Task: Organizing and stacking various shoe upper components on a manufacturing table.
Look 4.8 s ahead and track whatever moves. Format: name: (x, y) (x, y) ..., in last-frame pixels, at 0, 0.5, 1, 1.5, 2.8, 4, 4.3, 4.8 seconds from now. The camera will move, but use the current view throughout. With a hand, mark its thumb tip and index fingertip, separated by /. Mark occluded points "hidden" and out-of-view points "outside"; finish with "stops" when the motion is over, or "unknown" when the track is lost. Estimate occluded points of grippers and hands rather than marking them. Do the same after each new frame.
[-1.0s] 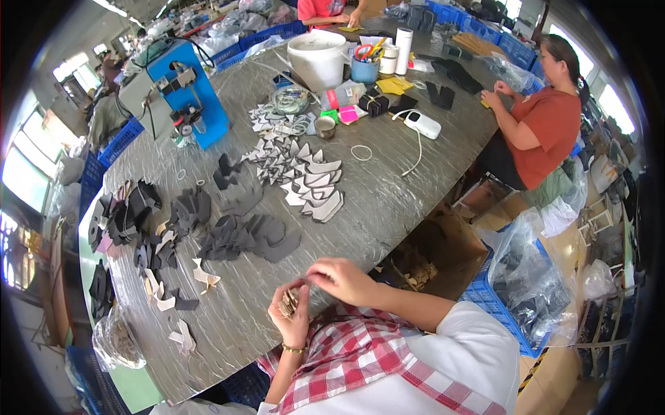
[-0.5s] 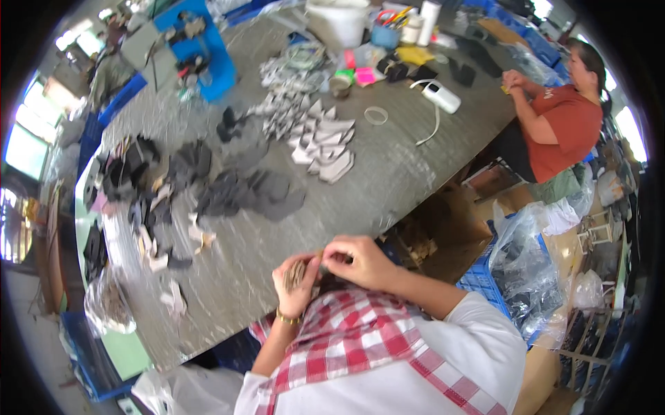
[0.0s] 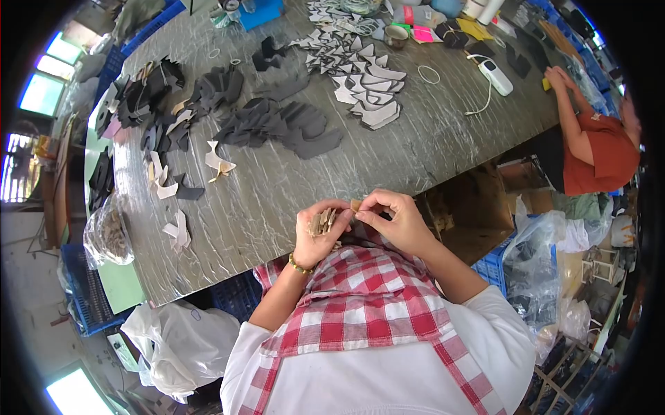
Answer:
stack of beige shoe pieces: (323, 221) (315, 213) (317, 206) (351, 228) (318, 210) (432, 202) (428, 197) (416, 198)
strip of tan tape: (355, 205) (360, 194) (366, 197) hidden (418, 192) (441, 236) stops
left hand: (349, 214)/(349, 210) (334, 203)/(336, 202) (340, 199)/(341, 195) (359, 216)/(357, 208) (340, 206)/(338, 203) (440, 212)/(442, 206) (429, 207)/(436, 198) (428, 209)/(426, 208)
right hand: (359, 217)/(362, 213) (381, 189)/(377, 188) (446, 195)/(456, 174) (367, 213)/(370, 205) (431, 192)/(430, 189) (447, 232)/(448, 234) (443, 239)/(444, 240) (438, 244)/(443, 242)

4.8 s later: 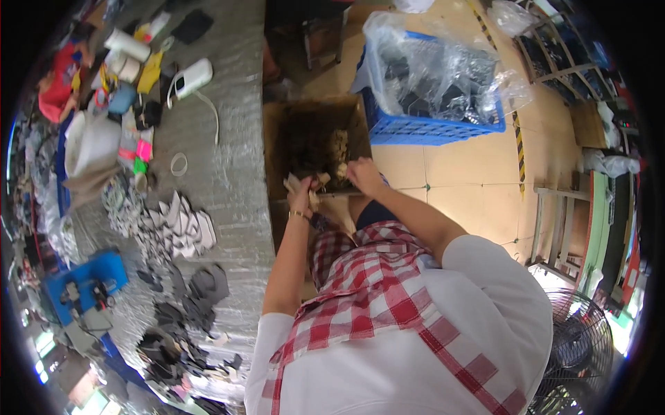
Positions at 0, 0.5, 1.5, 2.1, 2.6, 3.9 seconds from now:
stack of beige shoe pieces: (295, 187) (311, 185) (522, 117) (526, 61) (518, 23) outside
left hand: (309, 179)/(309, 178) (322, 176)/(323, 177) (526, 125)/(524, 127) (532, 69)/(530, 71) (523, 28)/(523, 31) outside
right hand: (346, 178)/(347, 172) (393, 145)/(385, 137) (494, 215)/(504, 215) (567, 93)/(563, 89) (547, 62)/(543, 61) (550, 19)/(557, 27)

